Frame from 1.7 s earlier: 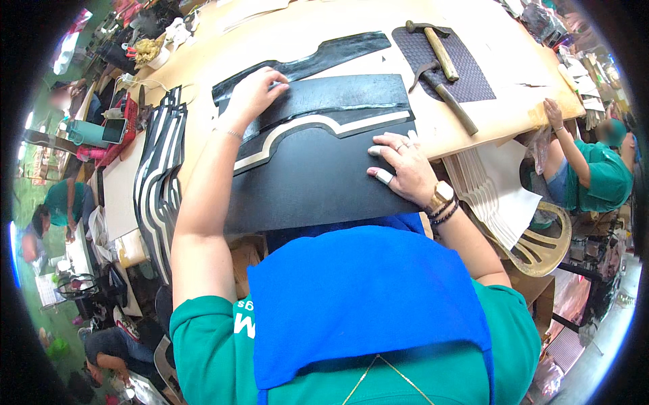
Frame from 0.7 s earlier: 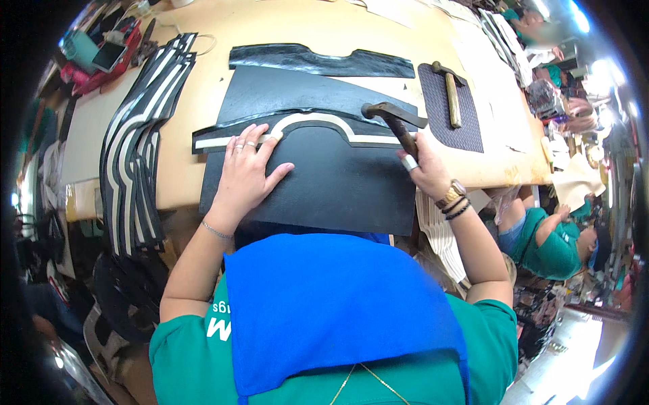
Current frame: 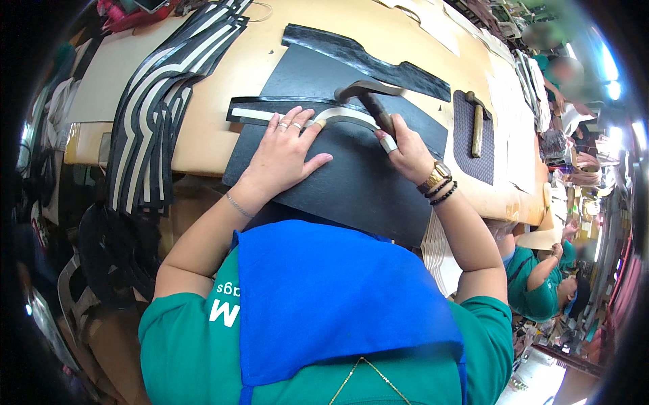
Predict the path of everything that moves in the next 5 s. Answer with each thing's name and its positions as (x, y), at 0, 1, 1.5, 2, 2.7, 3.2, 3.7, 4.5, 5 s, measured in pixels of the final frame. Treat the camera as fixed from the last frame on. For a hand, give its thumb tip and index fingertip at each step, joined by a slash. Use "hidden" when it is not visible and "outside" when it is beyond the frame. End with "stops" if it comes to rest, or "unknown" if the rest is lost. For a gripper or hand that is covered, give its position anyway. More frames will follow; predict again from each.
dark-handled hammer: (377, 112) (461, 148) (463, 164) stops
black leather strip with cream stripe: (340, 111) (356, 128) (194, 46) (152, 74) (167, 58) stops
black leather strip with cream stripe: (377, 69) (377, 69) (377, 69) (377, 69) (379, 69) (370, 31) (380, 133) (342, 184) (339, 191)
left hand: (328, 156)/(318, 123) (327, 133)/(323, 108) (171, 74)/(163, 64) (125, 98)/(119, 78) (369, 72)/(369, 65) (366, 24)/(362, 21) (367, 120)/(371, 116) (398, 187)/(404, 178) (389, 189)/(400, 189)
right hand: (376, 133)/(386, 128) (455, 157)/(465, 147) (404, 149)/(412, 133) (385, 154)/(392, 139) (382, 153)/(390, 140) (383, 152)/(391, 140) (471, 179)/(439, 153) (415, 193)/(421, 180) (420, 205)/(417, 195)

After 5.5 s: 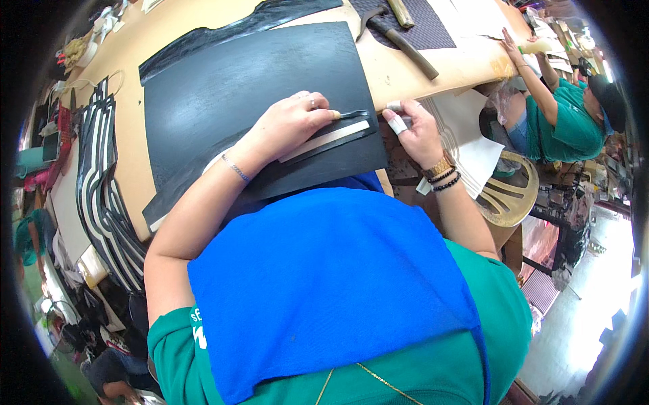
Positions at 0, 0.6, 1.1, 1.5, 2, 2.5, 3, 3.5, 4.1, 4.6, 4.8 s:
black leather strip with cream stripe: (270, 162) (322, 148) (349, 132) (360, 127) (353, 127) (358, 130) (369, 134) (375, 138) (373, 138) (390, 165) (402, 161)
left hand: (323, 124)/(337, 117) (341, 128)/(356, 121) (350, 125)/(360, 118) (354, 121)/(363, 115) (343, 124)/(351, 116) (347, 129)/(352, 121) (346, 133)/(356, 126) (340, 137)/(354, 128) (305, 152)/(318, 139) (367, 155)/(382, 127) (380, 155)/(394, 116)
right hand: (380, 116)/(381, 109) (379, 125)/(378, 127) (377, 133)/(376, 136) (377, 137)/(376, 137) (378, 137)/(377, 141) (376, 140)/(375, 144) (375, 139)/(377, 142) (380, 147)/(386, 152) (382, 149)/(389, 151) (409, 179)/(417, 178) (426, 154)/(432, 155)

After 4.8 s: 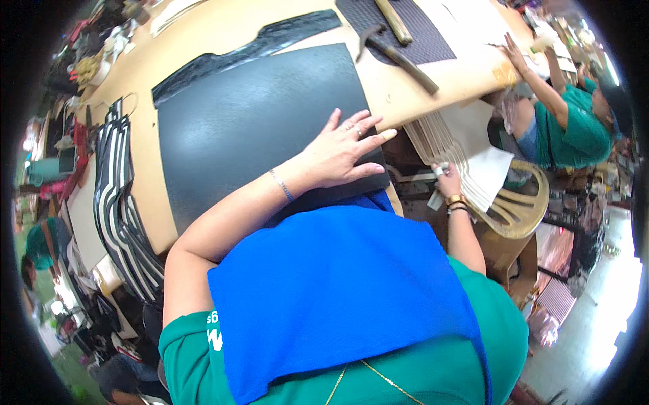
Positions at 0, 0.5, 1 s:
black leather strip with cream stripe: (411, 177) (364, 129) (251, 78)
left hand: (385, 173)/(397, 135) (342, 166)/(346, 129) (221, 110)/(206, 87)
right hand: (435, 170)/(441, 170) (553, 74)/(548, 47) (391, 56)/(397, 44)

